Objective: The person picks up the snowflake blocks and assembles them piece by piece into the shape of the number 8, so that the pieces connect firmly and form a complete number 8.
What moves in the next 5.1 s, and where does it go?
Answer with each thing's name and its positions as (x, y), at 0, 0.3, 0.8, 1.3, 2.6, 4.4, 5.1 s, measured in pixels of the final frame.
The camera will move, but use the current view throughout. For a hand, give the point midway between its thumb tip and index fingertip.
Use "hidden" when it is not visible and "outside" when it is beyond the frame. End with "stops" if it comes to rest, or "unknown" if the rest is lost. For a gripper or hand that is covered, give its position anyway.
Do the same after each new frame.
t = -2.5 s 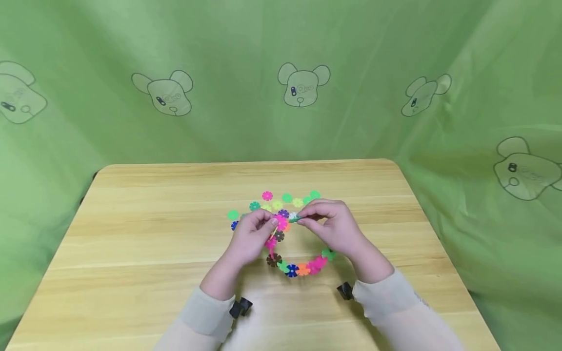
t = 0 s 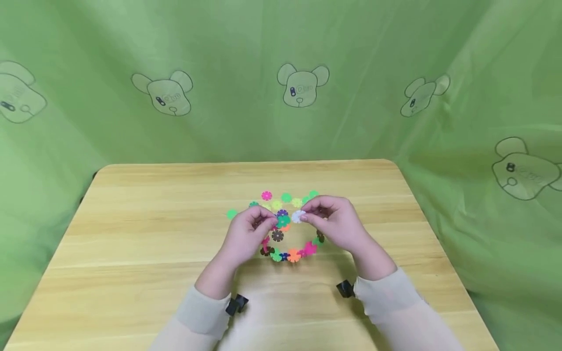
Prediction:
multicolored snowflake block chain: (277, 255) (274, 255) (269, 265) (269, 264) (287, 269) (288, 275) (291, 270)
pink snowflake block: hidden hidden hidden hidden (266, 234) (251, 238) (255, 239)
teal snowflake block: (283, 220) (282, 221) (282, 226) (267, 227) (268, 223) (256, 228) (258, 227)
white snowflake block: (298, 216) (295, 220) (292, 224) (276, 222) (276, 215) (261, 218) (265, 220)
orange snowflake block: (286, 228) (286, 228) (286, 228) (286, 228) (291, 213) (271, 216) (274, 217)
left hand: (290, 220) (290, 220) (293, 220) (283, 220) (283, 218) (275, 217) (277, 217)

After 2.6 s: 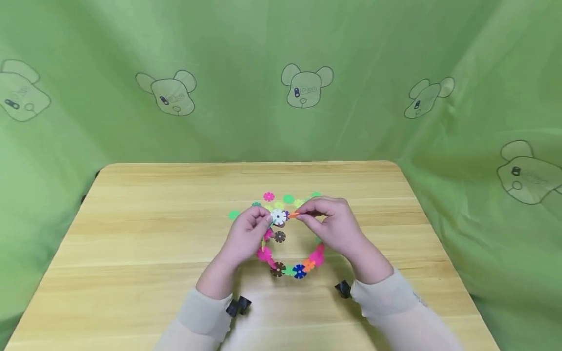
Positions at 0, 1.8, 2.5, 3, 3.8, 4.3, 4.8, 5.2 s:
multicolored snowflake block chain: (289, 271) (290, 277) (293, 272) (289, 258) (287, 259) (291, 263) (296, 259) (296, 265)
pink snowflake block: (268, 235) (254, 239) (258, 240) (261, 236) (259, 235) (257, 235) (259, 238) hidden
teal snowflake block: (271, 224) (260, 230) (263, 229) hidden hidden (261, 227) hidden hidden
white snowflake block: (278, 216) (263, 219) (267, 221) (271, 218) (270, 217) (263, 217) (263, 224) (255, 223)
orange snowflake block: (293, 214) (274, 217) (277, 218) (281, 220) (281, 219) (272, 213) (269, 217) (272, 223)
brown snowflake block: (280, 236) (280, 236) (288, 233) (296, 216) (290, 219) (282, 209) (280, 212) (282, 217)
left hand: (285, 219) (277, 219) (279, 218) (284, 220) (285, 220) (278, 213) (280, 207) (289, 215)

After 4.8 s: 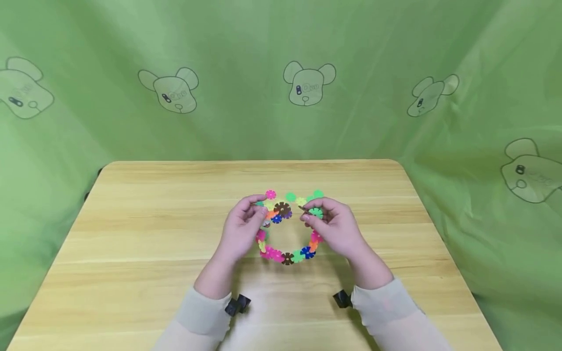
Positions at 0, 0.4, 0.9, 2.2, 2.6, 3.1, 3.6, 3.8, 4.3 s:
multicolored snowflake block chain: (298, 256) (298, 262) (296, 265) (293, 267) (289, 265) stops
brown snowflake block: (282, 210) (284, 215) (283, 216) (280, 220) (281, 225) (270, 214) stops
blue snowflake block: (277, 218) (277, 218) (277, 218) (277, 218) (277, 218) (277, 218) (280, 215) (280, 215) (303, 196)
left hand: (282, 205) (291, 213) (293, 217) (290, 217) (291, 221) (280, 212) stops
right hand: (317, 213) (314, 219) (309, 221) (305, 221) (304, 226) (311, 217) (291, 215) (287, 217) (315, 199)

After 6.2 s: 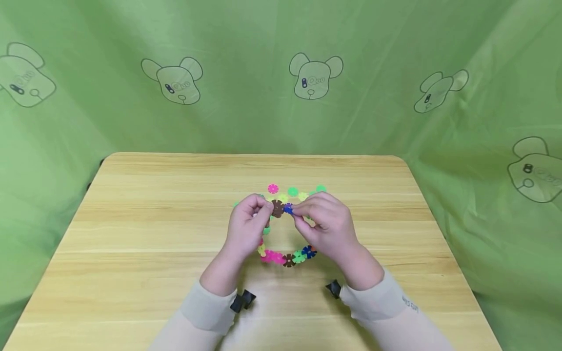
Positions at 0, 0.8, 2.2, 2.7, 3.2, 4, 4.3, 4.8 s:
multicolored snowflake block chain: (299, 257) (298, 255) (296, 247) (291, 246) (293, 247) (292, 245) (293, 247) (296, 252)
brown snowflake block: (277, 209) (276, 209) (266, 212) (260, 211) (260, 213) (262, 213) stops
blue snowflake block: (289, 210) (288, 210) (279, 211) (273, 210) (274, 211) (277, 211) (278, 214) (279, 216)
left hand: (286, 207) (285, 208) (294, 211) (287, 211) (290, 213) (292, 213) (294, 216) (295, 217)

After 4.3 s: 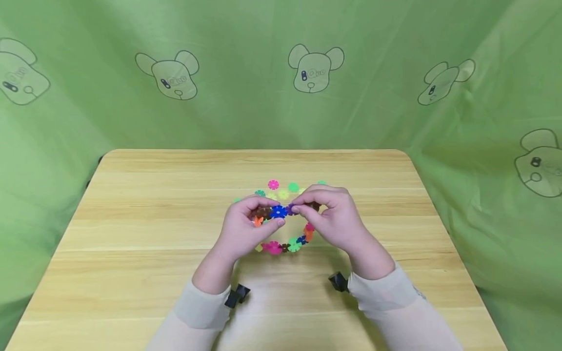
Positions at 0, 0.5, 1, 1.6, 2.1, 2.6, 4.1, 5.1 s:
multicolored snowflake block chain: (294, 245) (297, 249) (296, 244) (303, 249) (303, 246) (308, 241) (308, 245) (313, 245)
orange snowflake block: (258, 221) (259, 222) (258, 220) hidden hidden hidden hidden (268, 211)
brown snowflake block: (263, 213) (264, 214) (265, 212) (267, 215) (262, 213) (256, 213) hidden (271, 202)
blue snowflake block: (278, 212) (279, 213) (280, 209) (282, 214) (276, 209) (268, 206) (273, 213) (282, 199)
purple snowflake block: (292, 209) (291, 211) (292, 209) (293, 213) (290, 208) (279, 203) (279, 207) (294, 193)
left hand: (295, 213) (296, 214) (297, 211) (301, 214) (294, 207) (290, 207) (288, 208) (280, 196)
right hand: (306, 207) (304, 208) (306, 205) (308, 207) (305, 212) (314, 206) (312, 212) (325, 197)

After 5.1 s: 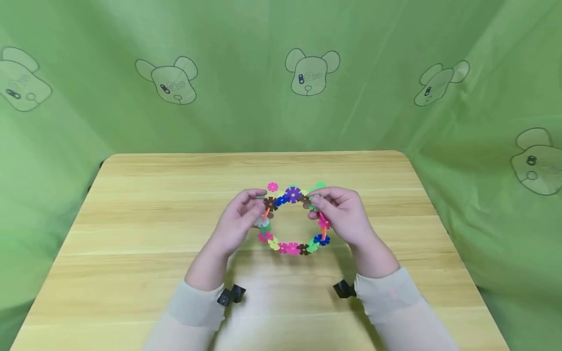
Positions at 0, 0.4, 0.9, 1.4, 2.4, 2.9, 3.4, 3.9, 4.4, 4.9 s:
multicolored snowflake block chain: (313, 246) (295, 251) (296, 241) (294, 233) (267, 216) (272, 222) (281, 220) (284, 223) (295, 211) (280, 209)
pink snowflake block: (265, 237) (263, 224) (260, 208) (258, 198) (226, 190) (231, 196) (234, 200) (235, 209) (249, 199) hidden
teal snowflake block: (265, 229) (265, 214) (264, 197) (264, 188) (229, 179) (234, 185) (235, 188) (233, 198) (249, 189) (231, 214)
white snowflake block: (262, 221) (253, 209) (270, 188) (269, 178) (233, 169) (235, 174) (236, 177) (233, 187) (249, 179) (224, 206)
orange snowflake block: (267, 213) (262, 203) (281, 183) (280, 174) (244, 163) (245, 168) (245, 168) (240, 177) (255, 169) (223, 195)
brown snowflake block: (270, 204) (272, 195) (292, 177) (291, 168) (253, 156) (255, 160) (253, 162) (246, 169) (262, 161) (222, 184)
blue snowflake block: (281, 201) (284, 195) (303, 180) (303, 171) (266, 156) (266, 160) (263, 160) (256, 165) (271, 156) (227, 175)
purple snowflake block: (292, 195) (297, 193) (315, 181) (315, 173) (278, 156) (277, 160) (274, 158) (266, 163) (281, 153) (234, 165)
yellow snowflake block: (283, 196) (283, 196) (283, 196) (283, 196) hidden hidden (288, 230) (286, 231) (295, 219) (289, 213)
left hand: (279, 198) (285, 204) (283, 212) (288, 227) (271, 218) (279, 226) (288, 229) (292, 232) (289, 236) (296, 217)
right hand: (324, 198) (326, 202) (340, 195) (340, 187) (296, 199) (306, 209) (306, 231) (302, 231) (313, 219) (318, 205)

